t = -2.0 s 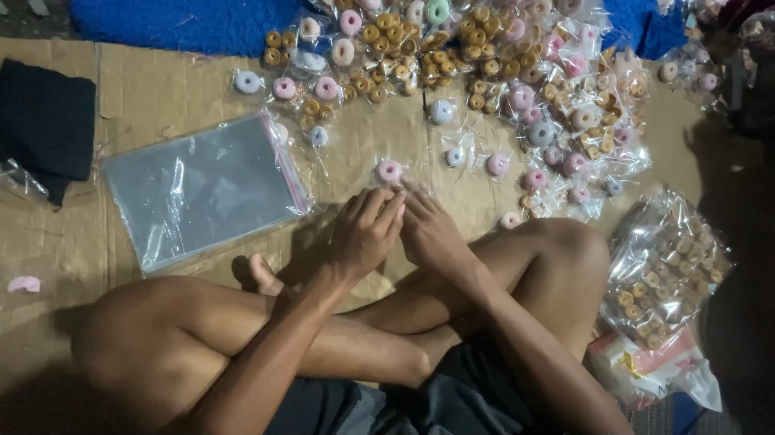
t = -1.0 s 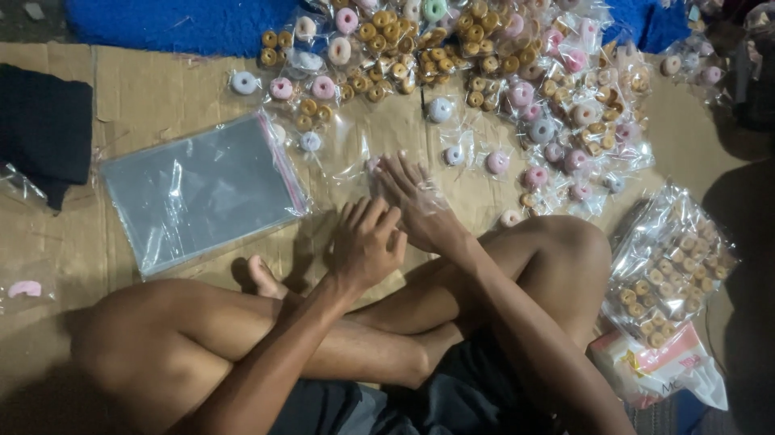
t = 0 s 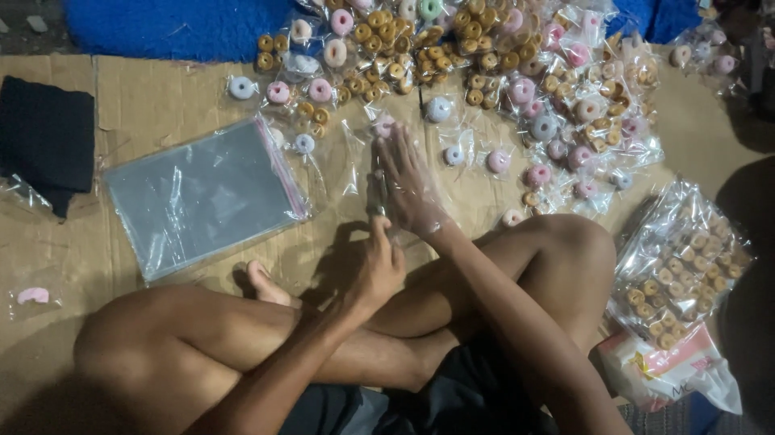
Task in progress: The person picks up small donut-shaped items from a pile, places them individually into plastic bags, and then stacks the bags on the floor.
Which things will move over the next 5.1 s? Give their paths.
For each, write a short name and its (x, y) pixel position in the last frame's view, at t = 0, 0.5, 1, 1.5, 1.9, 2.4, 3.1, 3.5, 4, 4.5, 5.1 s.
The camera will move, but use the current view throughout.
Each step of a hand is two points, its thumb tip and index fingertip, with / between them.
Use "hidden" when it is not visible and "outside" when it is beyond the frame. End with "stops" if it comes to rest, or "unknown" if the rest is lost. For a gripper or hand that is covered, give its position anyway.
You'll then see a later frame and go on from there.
clear plastic bag: (373, 184) (380, 183) (373, 189) (373, 195) (379, 195) (377, 192) (369, 184) (364, 179) (360, 182) (356, 181) (356, 192)
wrapped pink donut: (384, 126) (393, 121) (389, 130) (379, 130) (379, 130) (379, 130) (379, 130) (379, 130) (379, 130) (379, 130) (365, 132)
small wrapped pale blue donut: (454, 156) (454, 156) (454, 156) (454, 156) (450, 190) (443, 243) (383, 200) (363, 175) (349, 151) (334, 148) (339, 154)
left hand: (398, 247)/(392, 222) (420, 259)/(410, 238) (356, 174)/(353, 180) (343, 186)/(315, 166) (417, 257)/(418, 228) (413, 235)/(412, 233) (385, 210)/(359, 195) (362, 215)/(355, 216) (362, 219)/(363, 219) (359, 219)/(359, 218) (339, 189)/(341, 195)
right hand: (371, 176)/(372, 139) (378, 176)/(379, 127) (389, 195)/(386, 150) (459, 197)/(453, 192) (455, 165)/(450, 153) (449, 244)/(441, 233) (405, 233)/(380, 205) (378, 222)/(353, 182) (367, 208)/(347, 167) (355, 210)/(335, 169) (356, 196)/(339, 153)

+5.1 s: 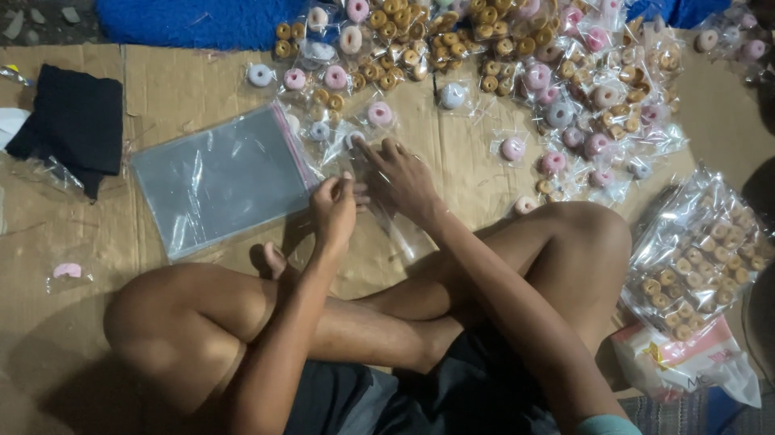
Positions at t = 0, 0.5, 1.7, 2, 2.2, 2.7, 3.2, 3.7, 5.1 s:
wrapped pink donut: (379, 115) (367, 118) (377, 110) (379, 109) (379, 109) (379, 109) (379, 109) (379, 109) (362, 107)
small wrapped pale blue donut: (354, 140) (356, 149) hidden hidden (356, 127) (356, 127) (356, 127) (356, 127) (340, 123)
wrapped lilac-pink donut: (512, 149) (512, 149) (522, 157) (514, 162) (509, 166) (494, 176) (419, 239) (407, 192) (353, 161)
left hand: (353, 174)/(355, 180) (354, 184)/(359, 188) (399, 135)/(395, 103) (402, 132)/(394, 98) (401, 204)/(394, 151) (418, 231)/(412, 223) (400, 214)/(407, 206) (411, 215)/(419, 202) (404, 206)/(409, 193)
right hand: (370, 182)/(353, 139) (372, 178)/(363, 172) (513, 163)/(513, 139) (490, 176)/(500, 151) (492, 172)/(503, 152) (481, 183)/(485, 156) (434, 243)/(428, 237) (408, 220)/(395, 199) (349, 161)/(356, 153)

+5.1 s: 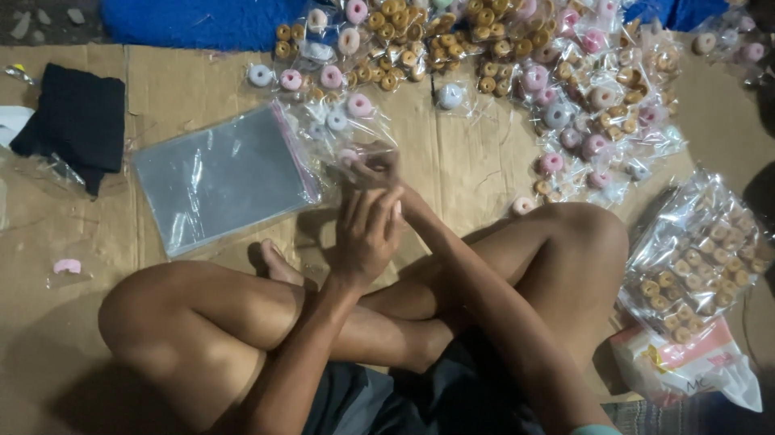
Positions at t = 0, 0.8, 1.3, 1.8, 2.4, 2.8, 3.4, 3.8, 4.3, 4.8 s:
clear plastic bag: (357, 172) (361, 175) (359, 173) (354, 176) (368, 178) (366, 183) (363, 181) (361, 182) (364, 184) (365, 197)
wrapped pink donut: (358, 105) (366, 105) (358, 105) (358, 105) (390, 116) (383, 123) (379, 119) (380, 119) (385, 119) (389, 137)
small wrapped pale blue donut: (337, 121) (346, 125) (338, 123) (338, 123) (366, 124) (359, 126) (351, 121) (350, 120) (354, 127) (359, 123)
wrapped lilac-pink donut: (349, 158) (342, 155) (344, 155) (332, 161) (349, 162) (348, 161) (323, 142) (322, 135) (333, 135) (333, 135)
left hand: (398, 202)/(403, 189) (329, 142)/(325, 154) (331, 159)/(328, 163) (341, 149)/(334, 162) (342, 160)/(329, 164) (347, 163)/(336, 173) (334, 165)/(338, 173) (335, 170)/(350, 176) (338, 167)/(343, 186) (357, 161)/(348, 132)
right hand: (345, 158)/(353, 150) (355, 165)/(355, 155) (353, 188)/(355, 151) (344, 185)/(330, 159) (362, 176)/(364, 142) (348, 185)/(352, 169) (347, 186)/(331, 157) (343, 176)/(329, 146) (350, 171)/(337, 142) (365, 193)/(377, 150)

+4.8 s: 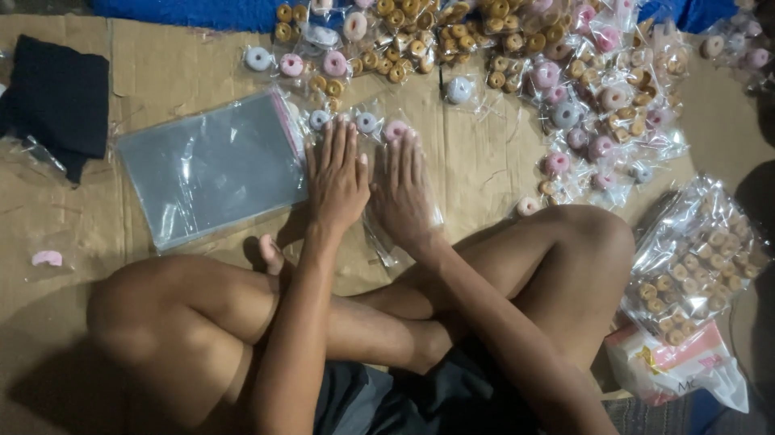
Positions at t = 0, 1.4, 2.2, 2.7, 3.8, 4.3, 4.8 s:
clear plastic bag: (369, 193) (368, 179) (381, 169) (381, 169) (376, 175) stops
wrapped pink donut: (396, 130) (398, 103) stops
wrapped pale blue donut: (459, 89) (459, 89) (459, 89) (460, 106) (358, 159) stops
left hand: (363, 156)/(354, 125) (356, 162)/(356, 124) (396, 127)/(405, 93) (409, 228)/(407, 200) (420, 216)/(420, 188) (346, 142)/(337, 112) (357, 149)/(356, 116)
right hand: (370, 189)/(385, 145) (369, 168)/(383, 133) (458, 217)/(464, 196) (463, 119)/(460, 94) (375, 189)/(364, 167) (377, 203)/(368, 155) (381, 234)/(385, 181)

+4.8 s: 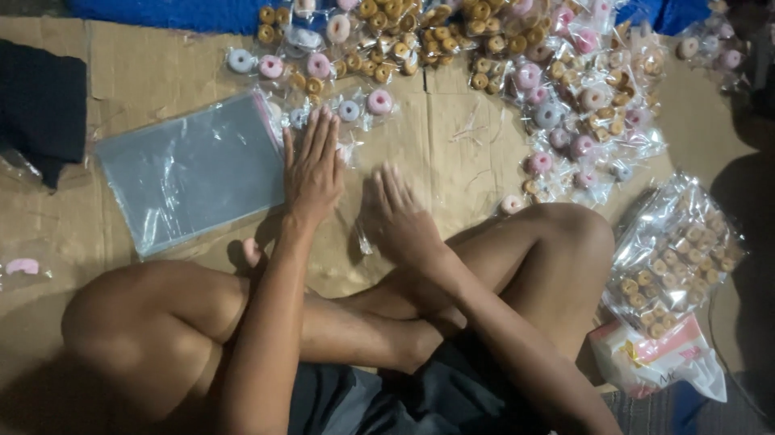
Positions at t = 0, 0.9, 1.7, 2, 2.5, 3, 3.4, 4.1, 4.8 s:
wrapped cream donut: (512, 204) hidden (399, 207) (389, 174) (358, 135) (378, 156) (366, 155) (374, 163) (374, 150)
left hand: (339, 151)/(337, 118) (380, 222)/(380, 201) (384, 204)/(387, 201) (385, 202)/(390, 199) (393, 200)/(391, 201) (344, 152)/(338, 122) (354, 156)/(351, 124) (375, 165)/(380, 136) (411, 229)/(410, 190)
right hand: (366, 236)/(368, 183) (511, 192)/(510, 182) (403, 217)/(408, 207) (393, 217)/(390, 182) (362, 204)/(353, 180) (381, 211)/(391, 161) (365, 211)/(358, 166) (373, 224)/(373, 182) (534, 114)/(548, 115)

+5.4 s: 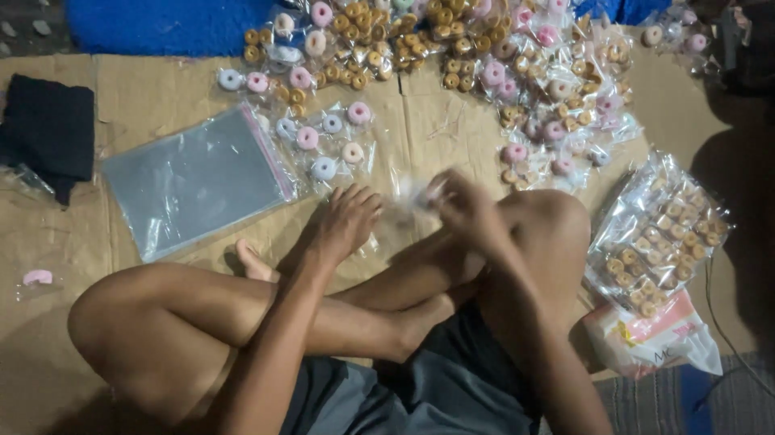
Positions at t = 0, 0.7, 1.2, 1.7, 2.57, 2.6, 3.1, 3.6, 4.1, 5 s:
wrapped grey-blue donut: (419, 197) (380, 152) (377, 143) (371, 133) stops
left hand: (382, 211)/(378, 208) (383, 196)/(378, 197) (343, 164)/(333, 134) (344, 163)/(333, 132) (343, 173)/(358, 139) (343, 173)/(358, 140) (347, 159)/(347, 127) (358, 159)/(363, 133) (357, 161)/(364, 133) (339, 161)/(318, 131)
right hand: (428, 195)/(425, 190) (375, 212)/(380, 153) (386, 192)/(386, 146) (369, 184)/(380, 142) (360, 199)/(374, 157) (360, 199)/(373, 159) (363, 200)/(359, 173) (357, 201)/(358, 162) (356, 197)/(368, 164) (352, 196)/(358, 146)

